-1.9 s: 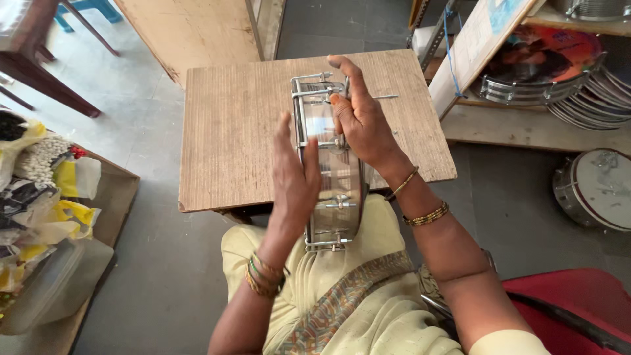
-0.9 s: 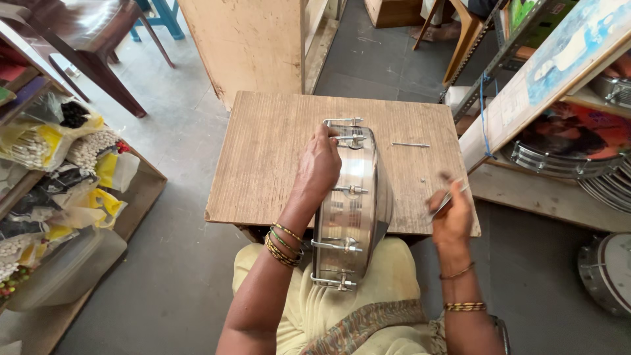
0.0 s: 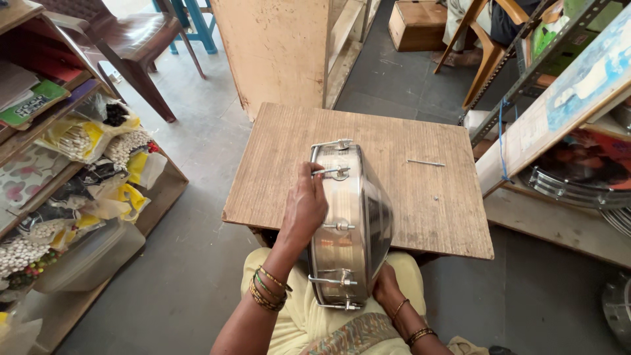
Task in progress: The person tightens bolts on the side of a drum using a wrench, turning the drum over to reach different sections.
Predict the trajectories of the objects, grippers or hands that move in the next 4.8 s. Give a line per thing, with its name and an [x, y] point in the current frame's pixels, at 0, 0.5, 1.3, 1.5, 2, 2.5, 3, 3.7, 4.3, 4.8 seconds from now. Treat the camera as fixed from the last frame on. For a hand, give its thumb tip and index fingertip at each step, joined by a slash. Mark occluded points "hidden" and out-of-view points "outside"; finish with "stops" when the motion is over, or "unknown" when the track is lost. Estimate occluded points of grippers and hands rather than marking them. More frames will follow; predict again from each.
steel drum with colourful head: [348, 225] [360, 205] [367, 194] [370, 191] [372, 193] stops
steel open-ended wrench: hidden hidden [430, 216] [449, 195] [439, 202] [433, 205] [429, 206] [426, 207] stops
left hand: [319, 176]/[317, 168] [331, 185]/[332, 176] [344, 188]/[343, 177] [347, 183]/[331, 167] [351, 183]/[335, 181] [351, 182]/[338, 180] [354, 179]/[345, 170] stops
right hand: [374, 254]/[364, 252] [380, 222]/[361, 218] [430, 205]/[423, 212] [460, 180]/[450, 179] [452, 188]/[442, 183] [445, 191]/[434, 187] [439, 193]/[429, 189] [435, 194]/[424, 190] stops

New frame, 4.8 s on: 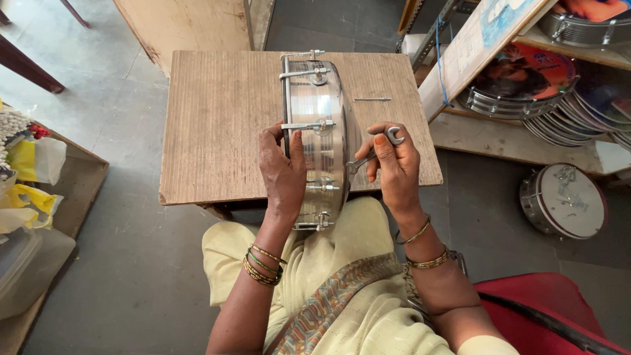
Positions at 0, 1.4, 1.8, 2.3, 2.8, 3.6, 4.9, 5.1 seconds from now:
steel open-ended wrench: [374, 152] [376, 145] [356, 119] [339, 98] [347, 89] [349, 79] [333, 98] [328, 81]
left hand: [297, 134]/[285, 124] [299, 136]/[292, 118] [295, 134]/[276, 114] [297, 139]/[280, 122] [297, 134]/[281, 115] [294, 133]/[277, 112] [294, 138]/[279, 119] [294, 139]/[281, 123]
right hand: [381, 136]/[370, 133] [386, 128]/[383, 119] [361, 112]/[368, 98] [335, 84]/[335, 69] [346, 68]/[345, 53] [347, 59]/[344, 45] [324, 97]/[329, 79] [316, 67]/[314, 59]

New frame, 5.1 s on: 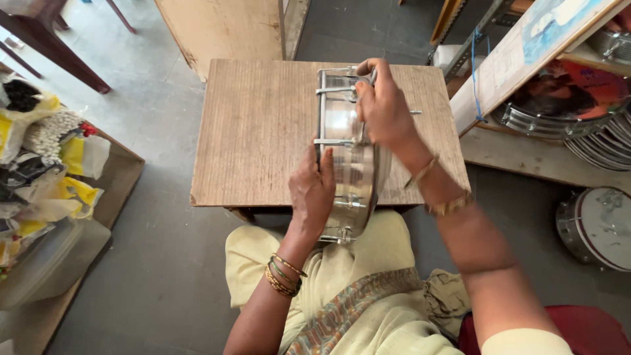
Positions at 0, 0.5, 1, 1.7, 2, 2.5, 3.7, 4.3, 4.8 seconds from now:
steel open-ended wrench: [368, 99] [369, 147] [365, 103] [365, 108] [366, 107] [371, 101] [392, 109] [369, 100] [379, 136]
right hand: [357, 84]/[356, 76] [364, 138]/[368, 123] [357, 90]/[360, 73] [357, 83]/[354, 80] [357, 83]/[353, 81] [369, 70]/[364, 59] [393, 95]/[395, 77] [357, 72]/[355, 65] [375, 127]/[380, 110]

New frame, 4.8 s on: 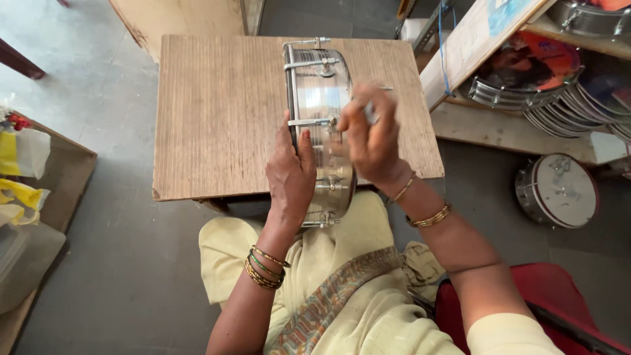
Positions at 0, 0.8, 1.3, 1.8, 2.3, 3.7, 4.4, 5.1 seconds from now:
steel open-ended wrench: [357, 118] [348, 89] [354, 62] [360, 132] [338, 74] [348, 88] [346, 86] [354, 89]
left hand: [304, 132]/[287, 110] [304, 134]/[287, 109] [302, 135]/[286, 113] [305, 136]/[287, 112] [305, 134]/[287, 111] [304, 148]/[287, 124] [313, 196]/[292, 177] [311, 189]/[295, 179]
right hand: [352, 109]/[357, 89] [347, 80]/[346, 62] [352, 29]/[347, 20] [349, 127]/[358, 112] [328, 44]/[324, 37] [339, 72]/[338, 55] [335, 69]/[338, 54] [344, 76]/[347, 64]

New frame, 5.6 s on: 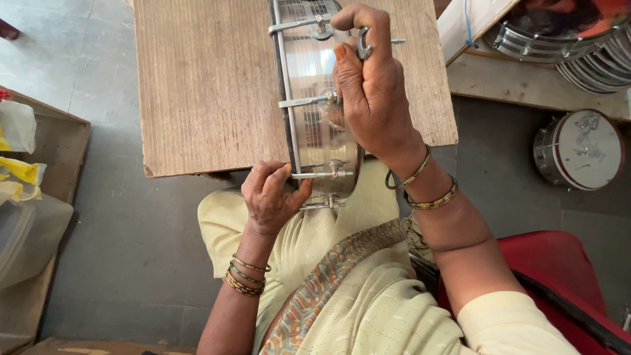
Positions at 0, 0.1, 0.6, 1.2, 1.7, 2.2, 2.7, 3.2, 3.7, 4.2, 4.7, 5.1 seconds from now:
steel drum with colourful head: [319, 101] [320, 101] [318, 110] [320, 113] [321, 116] [325, 121] [326, 119] [315, 137] [284, 160] [287, 158] [310, 133] [309, 130]
steel open-ended wrench: [355, 61] [354, 61] [349, 58] [349, 54] [339, 49] [411, 85] [423, 134] [374, 164] [348, 136] [353, 126] hidden hidden
left hand: [308, 175]/[288, 168] [308, 174]/[288, 168] [308, 174]/[284, 165] [308, 101]/[264, 61] [297, 105]/[261, 66] [297, 101]/[259, 59] [307, 32]/[250, 17] [274, 90]/[249, 76] [222, 173]/[216, 150] [225, 177]/[216, 151] [280, 175]/[257, 144] [280, 170]/[254, 138]
right hand: [341, 49]/[342, 32] [341, 47]/[342, 32] [333, 41]/[332, 22] [336, 37]/[335, 16] [328, 17]/[327, 2] [428, 55]/[423, 31] [441, 114]/[418, 124] [375, 141]/[367, 151] [339, 133]/[329, 138] [339, 120]/[329, 125] [341, 87]/[321, 90] [333, 92]/[318, 93]

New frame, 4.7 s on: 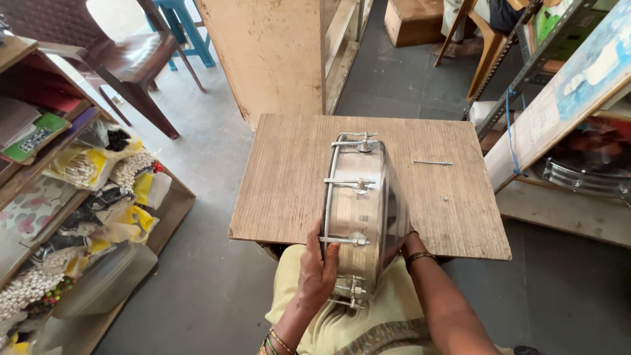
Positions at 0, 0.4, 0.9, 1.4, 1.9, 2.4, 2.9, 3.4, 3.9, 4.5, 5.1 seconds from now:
steel drum with colourful head: [363, 219] [362, 216] [362, 213] [361, 213] [360, 209] [371, 210] [379, 209] [379, 206] [378, 205] [388, 209] [389, 204]
steel open-ended wrench: hidden hidden hidden hidden [408, 194] [445, 185] [453, 220] [435, 214] [428, 222] [429, 207] [439, 240]
left hand: [335, 242]/[322, 216] [335, 236]/[321, 210] [335, 233]/[319, 207] [355, 232]/[345, 197] [358, 223]/[345, 210] [371, 218]/[363, 213] [379, 217]/[372, 210] [383, 218]/[378, 210] [384, 223]/[349, 192] [400, 244]/[376, 207] [395, 234]/[372, 199]
right hand: [393, 188]/[376, 189] [386, 192]/[374, 191] [384, 191]/[373, 193] [386, 188]/[375, 188] [402, 186]/[393, 193] [448, 166]/[439, 169] [460, 205]/[467, 188] [434, 210]/[443, 197] [424, 218]/[430, 210] [422, 191]/[418, 180] [436, 251]/[444, 248]

